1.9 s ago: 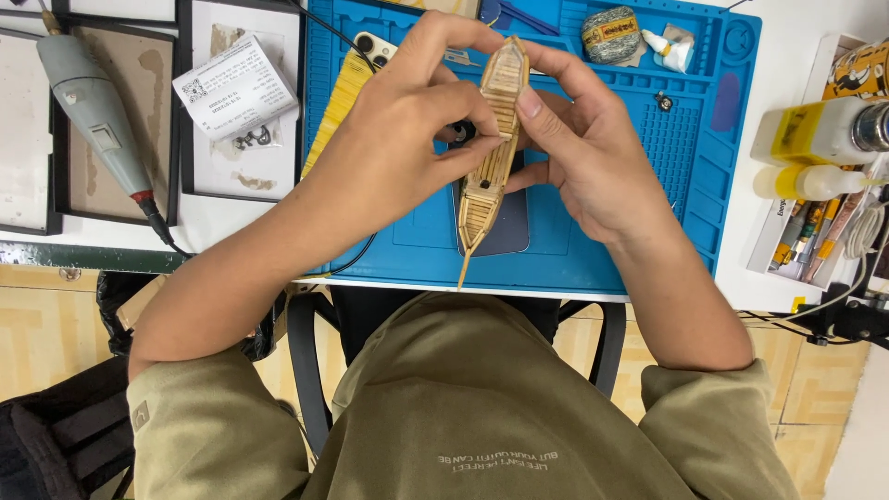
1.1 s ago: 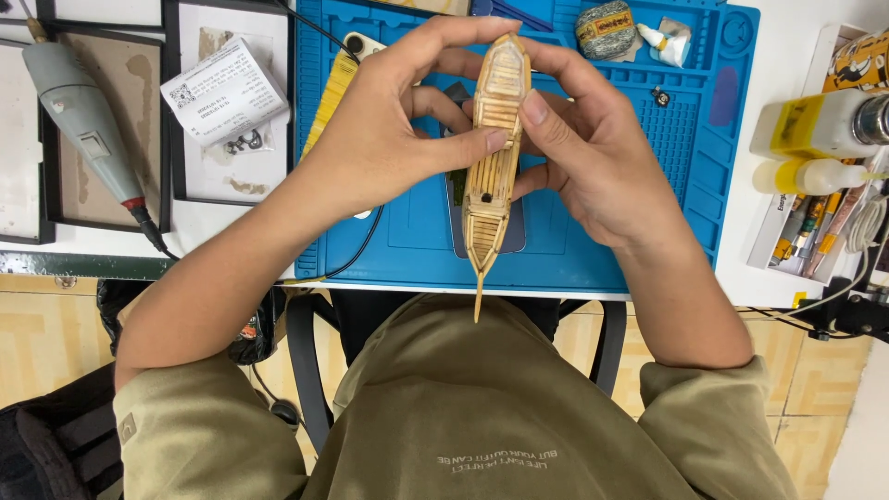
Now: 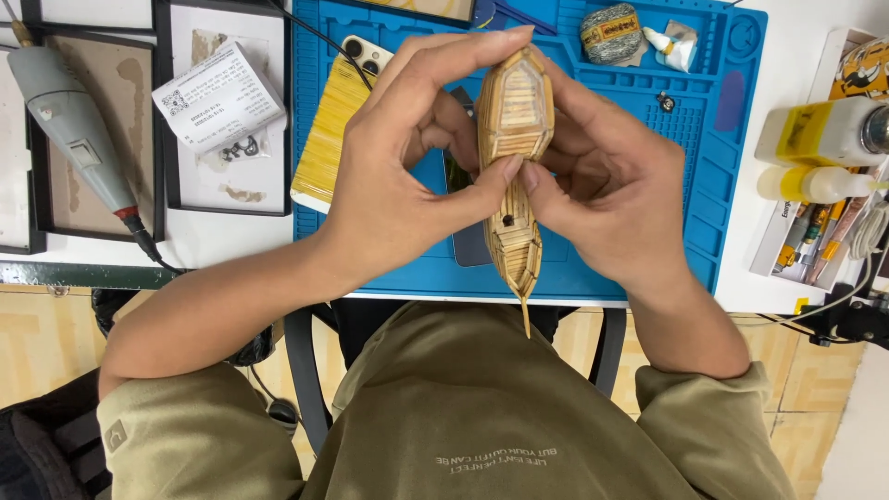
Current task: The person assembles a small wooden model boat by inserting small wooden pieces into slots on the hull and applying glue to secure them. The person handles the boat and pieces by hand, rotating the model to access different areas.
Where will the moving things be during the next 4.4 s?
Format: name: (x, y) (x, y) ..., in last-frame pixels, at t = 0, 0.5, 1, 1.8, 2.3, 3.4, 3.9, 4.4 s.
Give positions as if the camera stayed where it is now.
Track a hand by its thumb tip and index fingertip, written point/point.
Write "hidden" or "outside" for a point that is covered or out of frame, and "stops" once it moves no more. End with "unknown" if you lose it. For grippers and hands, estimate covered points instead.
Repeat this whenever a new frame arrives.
wooden model boat: (514, 167) (517, 187) (511, 185) (516, 180) (512, 184) (521, 169) (508, 160) (506, 158)
left hand: (521, 154)/(512, 48) (515, 180)/(528, 76) (507, 169)/(522, 74) (518, 169)/(536, 109) (510, 186)/(537, 136) (527, 161)/(531, 46) (513, 141)/(509, 34) (509, 137)/(511, 32)
right hand: (516, 172)/(540, 62) (515, 194)/(548, 97) (510, 189)/(537, 93) (521, 190)/(540, 130) (520, 196)/(544, 141) (527, 167)/(538, 76) (542, 136)/(520, 80) (540, 136)/(521, 75)

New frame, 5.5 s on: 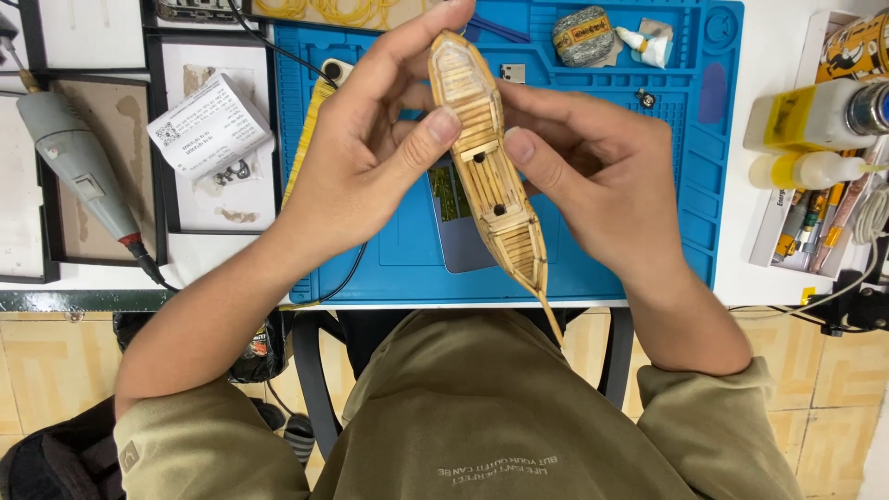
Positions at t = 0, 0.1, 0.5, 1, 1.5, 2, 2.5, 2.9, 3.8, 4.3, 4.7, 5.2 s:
wooden model boat: (485, 164) (482, 165) (495, 184) (503, 174) (504, 201) (507, 188) (513, 181) (506, 175) (466, 161) (463, 171) stops
small wooden piece: (476, 150) (475, 150) (485, 175) (553, 150) (633, 121) (497, 184) hidden hidden hidden hidden hidden hidden
left hand: (448, 118)/(456, 12) (446, 123)/(456, 9) (473, 147)/(490, 33) (487, 144)/(502, 38) (483, 159)/(513, 39) (491, 162)/(507, 51) (499, 176)/(517, 67) (502, 179)/(522, 50) (467, 153)/(442, 42) (461, 163)/(447, 83) (464, 161)/(447, 78) (470, 162)/(448, 81)
right hand: (511, 140)/(509, 84) (514, 143)/(534, 104) (490, 177)/(499, 170) (497, 151)/(517, 152) (634, 112)/(658, 100) (499, 178)/(513, 173) (502, 178)/(566, 105) (508, 171)/(522, 80) (492, 163)/(496, 96) (484, 160)/(490, 131) (485, 161)/(495, 138) (487, 165)/(493, 140)

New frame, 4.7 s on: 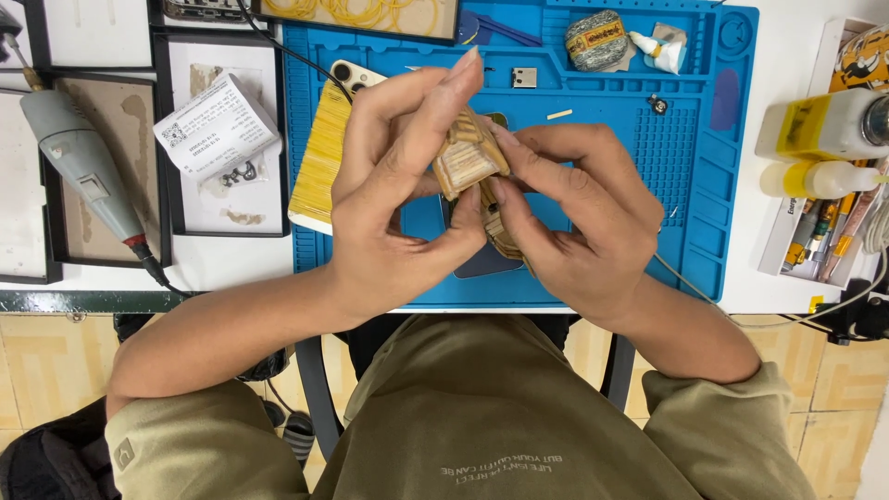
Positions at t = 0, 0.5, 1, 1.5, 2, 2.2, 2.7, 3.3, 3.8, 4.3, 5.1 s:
wooden model boat: (476, 181) (477, 177) (477, 175) (470, 153) (479, 165) (479, 166) (475, 166) (480, 164) (485, 172) (481, 155) (470, 161)
small wooden piece: hidden hidden hidden (474, 136) (483, 152) (482, 155) (480, 154) (478, 151) (483, 159) (476, 139) (475, 151)
left hand: (478, 169)/(466, 87) (485, 170)/(467, 90) (487, 167)/(462, 65) (470, 144)/(450, 5) (485, 152)/(467, 24) (485, 155)/(469, 24) (483, 155)/(464, 23) (456, 112)/(463, 13) (453, 101)/(474, 13) (440, 81)/(462, 7) (478, 153)/(462, 25)
right hand: (498, 169)/(510, 147) (500, 173)/(509, 149) (498, 168)/(506, 137) (531, 135)/(506, 100) (503, 157)/(509, 98) (504, 153)/(503, 104) (524, 134)/(504, 102) (524, 141)/(509, 98) (535, 137)/(514, 99) (538, 141)/(518, 86) (500, 168)/(497, 102)

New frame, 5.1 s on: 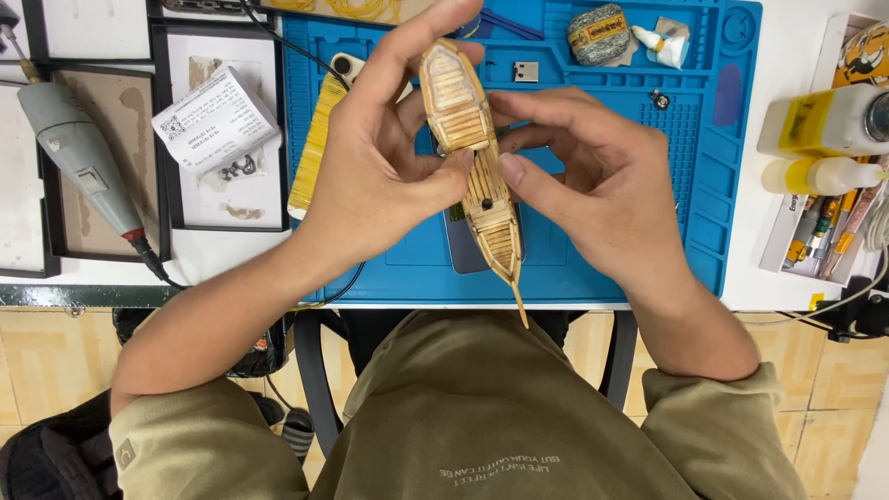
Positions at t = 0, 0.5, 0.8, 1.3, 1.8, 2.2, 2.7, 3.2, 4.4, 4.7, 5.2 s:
wooden model boat: (471, 156) (480, 161) (479, 166) (472, 180) (469, 163) (461, 238) (461, 158) (506, 168) (509, 218) stops
small wooden piece: (475, 146) (479, 151) (479, 159) hidden hidden hidden (484, 161) (530, 195) hidden hidden (544, 231)
left hand: (479, 147)/(464, 17) (463, 136)/(454, 16) (490, 164)/(460, 18) (473, 159)/(470, 69) (480, 156)/(460, 6) (472, 240)/(498, 58) (441, 125)/(470, 25) (515, 223)/(547, 136) (524, 250)/(556, 172) stops
right hand: (501, 163)/(498, 97) (504, 162)/(503, 94) (498, 170)/(500, 96) (490, 189)/(495, 121) (523, 134)/(509, 78) (501, 224)/(479, 139) (518, 202)/(566, 147) (526, 247)/(600, 201) (537, 259)/(546, 222) (537, 257)/(547, 223) (545, 258)/(550, 219)

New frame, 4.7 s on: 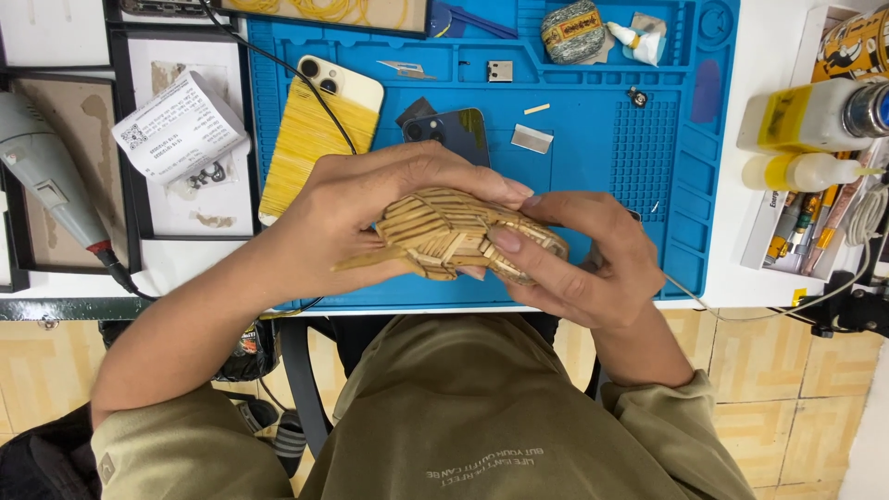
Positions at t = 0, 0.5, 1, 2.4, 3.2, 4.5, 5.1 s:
wooden model boat: (465, 233) (463, 236) (464, 220) (430, 182) (434, 176) (420, 108) (405, 97)
small wooden piece: hidden (496, 246) (504, 229) hidden hidden hidden hidden
left hand: (478, 264)/(504, 186) (473, 262)/(505, 184) (486, 260)/(511, 164) (470, 188)/(475, 159) (477, 190)/(481, 162) (435, 127)/(449, 86) (428, 121)/(433, 69)
right hand: (500, 267)/(508, 233) (508, 268)/(510, 229) (503, 247)/(535, 212) (483, 221)/(486, 200) (475, 224)/(484, 201) (678, 237)/(754, 161) unknown

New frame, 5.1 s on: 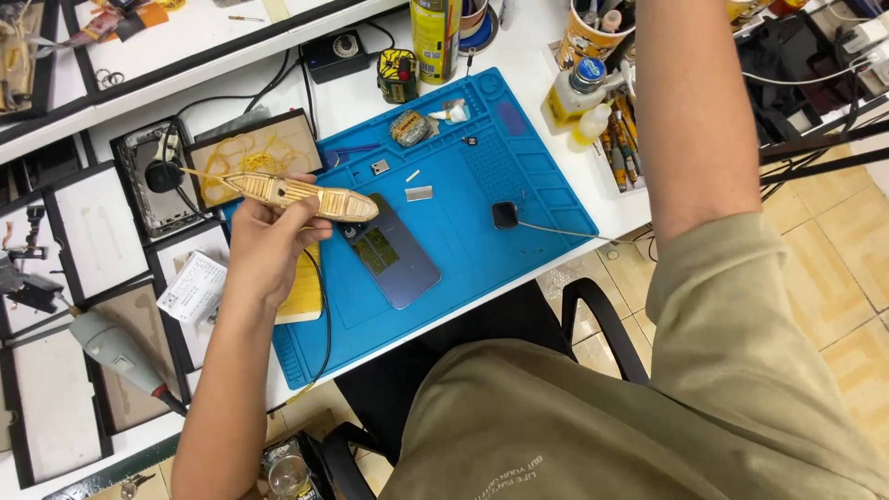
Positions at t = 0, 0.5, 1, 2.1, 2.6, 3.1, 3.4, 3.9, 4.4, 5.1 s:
wooden model boat: (301, 197) (300, 198) (307, 210) (322, 215) (312, 205) stops
small white tissue scrap: hidden hidden hidden hidden (422, 236) (454, 222) (460, 225) (426, 233) (459, 234) (431, 229)
left hand: (317, 202)/(313, 179) (312, 204)/(311, 181) (317, 213)/(320, 194) (338, 217)/(340, 202) (325, 206)/(325, 192) stops

